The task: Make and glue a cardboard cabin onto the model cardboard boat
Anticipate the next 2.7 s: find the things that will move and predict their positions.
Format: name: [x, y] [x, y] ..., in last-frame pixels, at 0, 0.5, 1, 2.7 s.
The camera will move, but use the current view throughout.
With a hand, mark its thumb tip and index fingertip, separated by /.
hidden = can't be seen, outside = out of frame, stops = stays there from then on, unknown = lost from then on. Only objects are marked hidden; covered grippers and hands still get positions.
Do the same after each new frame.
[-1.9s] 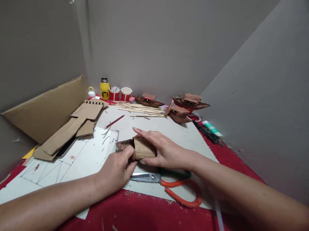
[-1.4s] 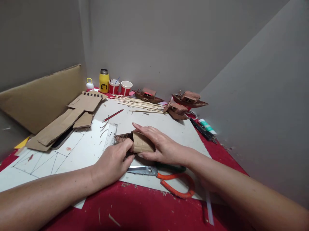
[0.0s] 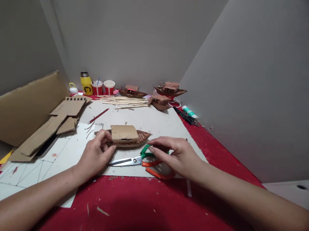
cardboard model boat with tan cabin roof: [124, 136] [118, 130] [109, 129] [108, 135]
scissors with green and orange handles: [142, 160] [142, 161] [160, 154] [148, 144]
left hand: [113, 145]/[110, 142] [108, 139]/[103, 136] [97, 135]/[92, 129] [98, 147]/[103, 140]
right hand: [153, 147]/[148, 147] [161, 162]/[155, 161] [169, 161]/[171, 162] [160, 151]/[178, 146]

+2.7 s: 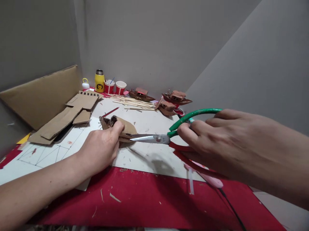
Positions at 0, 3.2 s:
cardboard model boat with tan cabin roof: [122, 130] [120, 137]
scissors with green and orange handles: [168, 139] [204, 187]
left hand: [116, 138]/[120, 132] [121, 108]/[116, 118]
right hand: [180, 145]/[194, 144] [217, 202]/[187, 199]

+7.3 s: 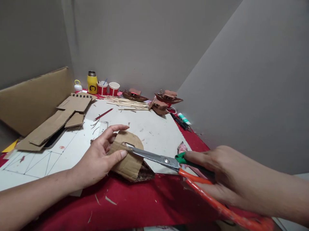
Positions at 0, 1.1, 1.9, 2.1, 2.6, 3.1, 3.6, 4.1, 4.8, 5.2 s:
cardboard model boat with tan cabin roof: [127, 158] [129, 159] [128, 161] [128, 161] [130, 162] [132, 161] [132, 161] [133, 165] [133, 171] [133, 171]
scissors with green and orange handles: hidden [173, 168] [169, 168] [168, 170] [172, 167] [173, 167] [174, 167] [170, 165] [170, 159] [168, 158]
left hand: [129, 151]/[128, 130] [129, 148]/[127, 128] [128, 149]/[125, 128] [129, 150]/[126, 129] [128, 146]/[127, 133] [129, 148]/[128, 133] [130, 149]/[129, 135] [130, 149]/[129, 136] stops

